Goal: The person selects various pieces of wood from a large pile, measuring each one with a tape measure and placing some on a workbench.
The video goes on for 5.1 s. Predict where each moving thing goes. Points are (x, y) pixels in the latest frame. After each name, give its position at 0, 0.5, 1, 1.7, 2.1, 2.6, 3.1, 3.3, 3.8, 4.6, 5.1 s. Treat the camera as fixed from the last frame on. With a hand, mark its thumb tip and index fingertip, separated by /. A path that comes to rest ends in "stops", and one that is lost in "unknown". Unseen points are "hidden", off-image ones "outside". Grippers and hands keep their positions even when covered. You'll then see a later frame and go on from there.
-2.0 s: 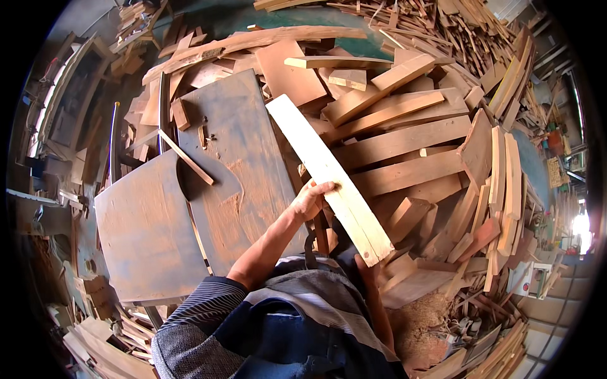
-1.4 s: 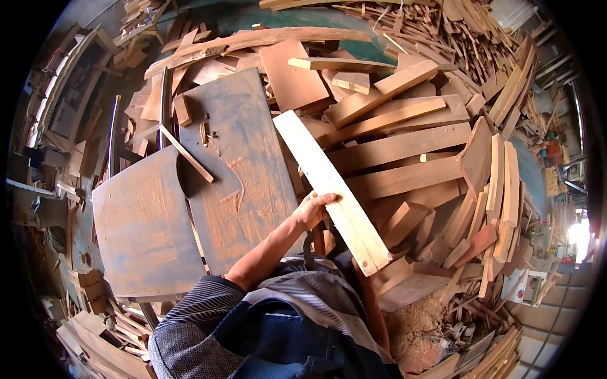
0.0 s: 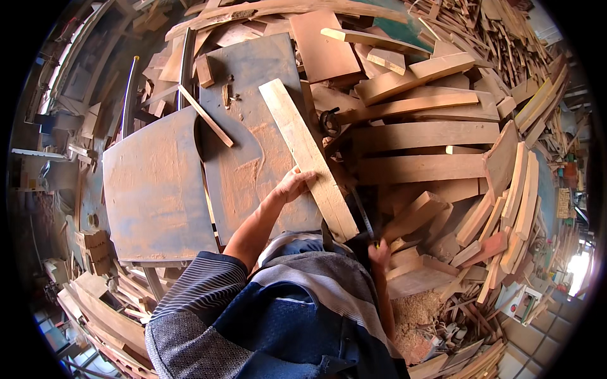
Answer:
short pale wooden plank: (309, 159) (310, 159) (311, 163) (311, 162) (310, 161) (322, 158) (414, 148) (432, 154) (442, 145) stops
long light wooden beam: (408, 105) (408, 105) (408, 105) (408, 105) (408, 105) (408, 105) (408, 105) (408, 105) (408, 105) (474, 66) (455, 111)
yellow tape measure: (376, 244) (373, 244) (372, 244) (372, 244) (371, 244) (377, 245) (380, 262) (385, 261) (384, 258) (405, 252) (496, 236)
left hand: (313, 172)/(320, 167) (311, 171)/(318, 169) (308, 172)/(314, 167) (311, 171)/(316, 167) (308, 172)/(314, 166) (322, 172)/(325, 170) (405, 167)/(399, 156) (423, 167)/(417, 159) (405, 113)/(407, 98) (476, 73)/(467, 56) (428, 65)/(463, 95)
right hand: (369, 242)/(377, 238) (366, 243)/(375, 237) (364, 240)/(373, 236) (365, 240)/(376, 236) (364, 241)/(373, 237) (376, 240)/(380, 240) (378, 257)/(381, 257) (385, 256)/(386, 256) (381, 253)/(385, 255) (403, 249)/(405, 248) (488, 234)/(500, 221)

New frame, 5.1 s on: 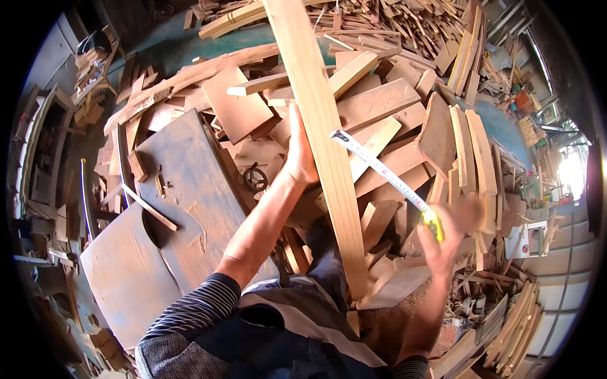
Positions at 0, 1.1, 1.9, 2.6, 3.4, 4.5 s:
long light wooden beam: (324, 133) (348, 175) (308, 178) (299, 194) (205, 179) (142, 333)
yellow tape measure: (432, 225) (463, 176) (397, 310) (363, 344) hidden (273, 361)
left hand: (284, 104)/(332, 111) (324, 165)/(366, 177) (294, 169)/(326, 179) (295, 189)/(311, 193) (244, 228)/(274, 217) outside
right hand: (422, 228)/(431, 208) (462, 179)/(455, 158) (401, 296)/(406, 288) (366, 338)/(366, 334) (360, 274)/(359, 268) (269, 367)/(258, 360)

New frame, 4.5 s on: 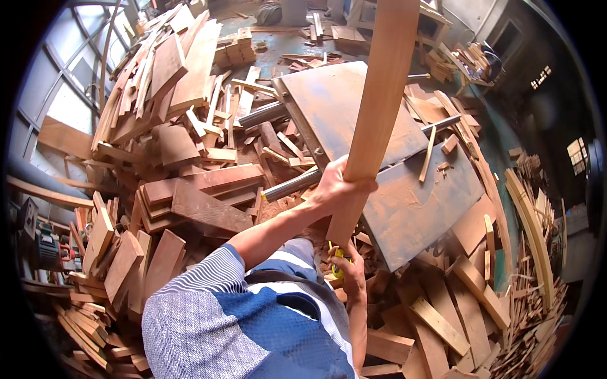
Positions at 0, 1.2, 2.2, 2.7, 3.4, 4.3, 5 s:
long light wooden beam: (373, 128) (232, 59) hidden hidden hidden hidden hidden
yellow tape measure: (338, 262) hidden hidden (267, 320) hidden hidden hidden
left hand: (373, 188)/(368, 169) (228, 68)/(214, 73) (331, 238)/(337, 233) (322, 272)/(328, 267) (349, 272)/(355, 272) (370, 259)/(380, 262) (367, 264)/(380, 264)
right hand: (335, 259)/(333, 245) (325, 289)/(329, 285) (290, 319)/(288, 320) (275, 317)/(270, 316) (280, 302)/(275, 303) (268, 284)/(263, 281) (256, 278)/(252, 276)

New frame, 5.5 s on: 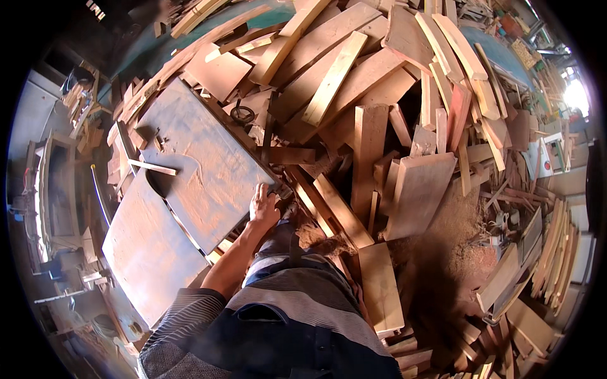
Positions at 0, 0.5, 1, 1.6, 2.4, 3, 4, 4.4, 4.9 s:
yellow tape measure: hidden hidden hidden hidden hidden hidden (359, 211) (353, 196) (351, 183)
left hand: (276, 208)/(272, 196) (304, 188)/(303, 176) (290, 194)/(289, 193) (292, 196)/(293, 194) (286, 193)/(285, 191) (288, 192)/(287, 189) (296, 193)/(295, 192) (300, 190)/(298, 187) (354, 93)/(346, 95)

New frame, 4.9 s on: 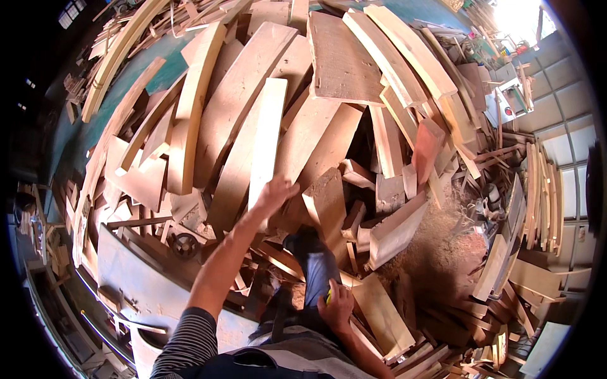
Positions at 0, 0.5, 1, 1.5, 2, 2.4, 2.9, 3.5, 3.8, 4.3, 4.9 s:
yellow tape measure: (329, 297) (329, 305) (331, 300) (354, 307) (336, 322) (309, 318) (368, 365) (360, 295) (356, 297) (297, 315) (245, 318)
wide brown wooden slab: (342, 60) (348, 60) (339, 113) (307, 228) (299, 223) (296, 230) (296, 230) (296, 230) (296, 230) (296, 230) (293, 212)
left hand: (298, 186)/(289, 187) (329, 85)/(326, 88) (312, 170)/(308, 166) (283, 271)/(283, 266) (286, 274)/(284, 274) (303, 315)/(307, 312) (227, 241)/(229, 243) (276, 294)/(276, 291) (273, 297)/(274, 292) (286, 284)/(296, 288) (232, 286)/(240, 293)
right hand: (324, 296)/(334, 281) (325, 303)/(337, 289) (325, 299)/(339, 284) (358, 295)/(363, 287) (344, 309)/(335, 305) (301, 322)/(312, 301) (367, 353)/(367, 341) (355, 294)/(358, 285) (350, 296)/(356, 287) (299, 311)/(300, 295) (337, 252)/(338, 250)

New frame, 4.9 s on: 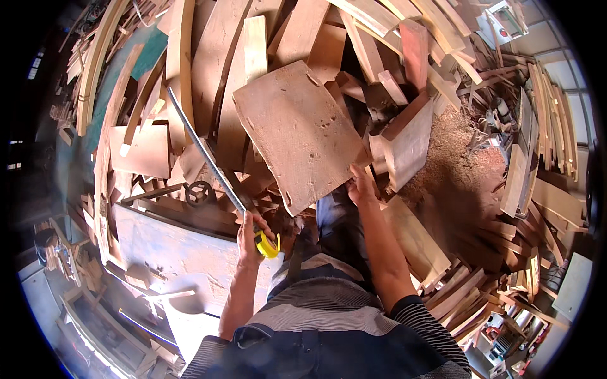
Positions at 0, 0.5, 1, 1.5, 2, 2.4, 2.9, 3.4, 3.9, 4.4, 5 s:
yellow tape measure: (267, 245) (261, 248) (268, 248) (274, 250) (272, 248) (275, 250) (287, 254) (312, 250) (331, 245) (382, 114) (390, 45)
wide brown wooden slab: (299, 133) (297, 124) (377, 141) (391, 248) (372, 267) (376, 268) (399, 237) stops
left hand: (247, 212)/(258, 219) (239, 213)/(252, 220) (249, 211)/(263, 217) (267, 212)/(274, 221) (266, 211)/(270, 220) (271, 212)/(275, 221) (282, 216)/(288, 224) (295, 214)/(313, 217) (311, 211)/(319, 210) (282, 233)/(276, 233) (282, 237)/(278, 240)
right hand: (352, 163)/(353, 162) (332, 143)/(340, 137) (426, 197)/(447, 182) (411, 262)/(421, 263) (381, 289)/(387, 292) (400, 284)/(403, 287) (434, 264)/(435, 261) (320, 240)/(311, 225) (322, 223)/(315, 223) (379, 91)/(376, 94) (393, 31)/(388, 32)

